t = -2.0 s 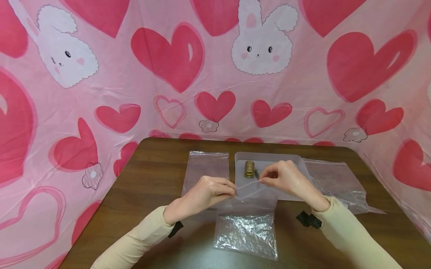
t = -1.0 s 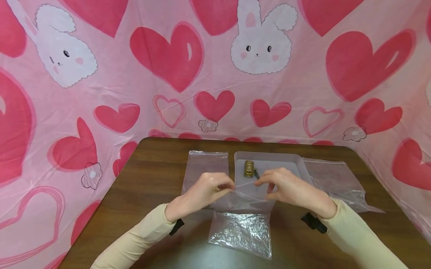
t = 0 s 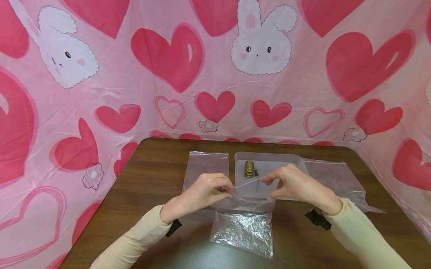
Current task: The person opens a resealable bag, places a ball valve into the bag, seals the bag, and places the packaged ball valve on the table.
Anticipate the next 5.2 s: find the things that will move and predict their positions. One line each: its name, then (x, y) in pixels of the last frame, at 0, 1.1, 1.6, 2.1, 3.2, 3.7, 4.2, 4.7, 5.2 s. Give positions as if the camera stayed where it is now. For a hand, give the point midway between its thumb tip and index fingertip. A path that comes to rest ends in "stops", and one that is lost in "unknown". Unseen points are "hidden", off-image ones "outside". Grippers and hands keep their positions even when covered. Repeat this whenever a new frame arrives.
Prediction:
brass ball valve with dark handle: (250, 169) (250, 169) (250, 169) (250, 169) (250, 169) (249, 168) (248, 168) (253, 157) (256, 148)
right hand: (266, 192) (265, 194) (269, 177) (266, 166) (257, 174) (255, 173) (255, 172) (258, 159) (263, 149)

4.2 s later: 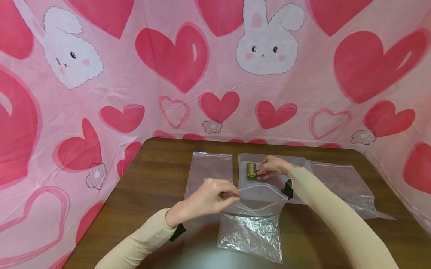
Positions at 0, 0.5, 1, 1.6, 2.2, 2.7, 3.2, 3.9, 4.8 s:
clear resealable plastic bag: (252, 220) (252, 220) (252, 219) (253, 219) (250, 219) (252, 223) (250, 227) (246, 231) (245, 227)
brass ball valve with dark handle: (253, 170) (257, 159) (261, 150) (257, 168) (253, 192) (250, 200) (245, 211) (243, 224) (243, 226)
left hand: (240, 201) (240, 200) (240, 199) (241, 194) (239, 191) (240, 193) (239, 193) (240, 198) (241, 199)
right hand: (259, 174) (263, 161) (268, 151) (265, 169) (261, 190) (259, 197) (257, 208) (257, 213) (270, 215)

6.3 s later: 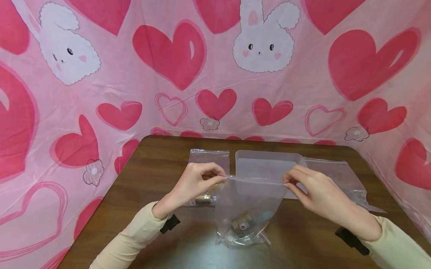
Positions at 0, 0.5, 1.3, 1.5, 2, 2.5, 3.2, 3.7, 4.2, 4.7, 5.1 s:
clear resealable plastic bag: (247, 208) (249, 204) (247, 199) stops
left hand: (226, 182) (224, 177) (224, 172) (228, 173) (230, 173) (236, 176) (245, 178) (246, 177) (245, 177) (237, 177) (228, 172)
right hand: (284, 187) (290, 183) (284, 179) (279, 178) (276, 178) (266, 180) (260, 179) (257, 181) (255, 181) (263, 181) (272, 179)

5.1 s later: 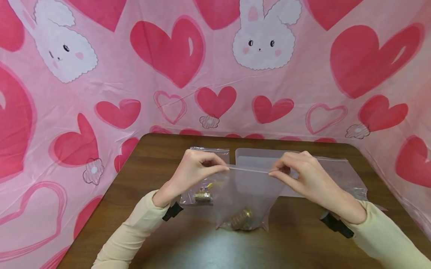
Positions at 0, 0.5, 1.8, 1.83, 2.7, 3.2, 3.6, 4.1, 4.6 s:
clear resealable plastic bag: (246, 197) (246, 196) (247, 196) (247, 196) (237, 192) (219, 192) (220, 193) (232, 197) (242, 201)
brass ball valve with dark handle: (242, 219) (242, 219) (241, 218) (241, 218) (234, 217) (220, 220) (221, 224) (232, 227) (241, 229)
left hand: (228, 171) (223, 168) (221, 169) (221, 169) (209, 161) (192, 158) (194, 158) (210, 157) (221, 159)
right hand: (272, 178) (281, 177) (280, 193) (279, 195) (256, 209) (241, 209) (243, 211) (254, 216) (265, 220)

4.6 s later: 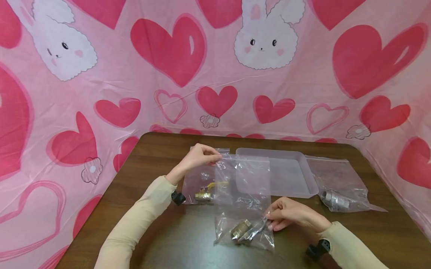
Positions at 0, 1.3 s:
clear resealable plastic bag: (243, 202) (255, 207)
brass ball valve with dark handle: (241, 230) (253, 234)
left hand: (221, 159) (232, 164)
right hand: (266, 221) (279, 227)

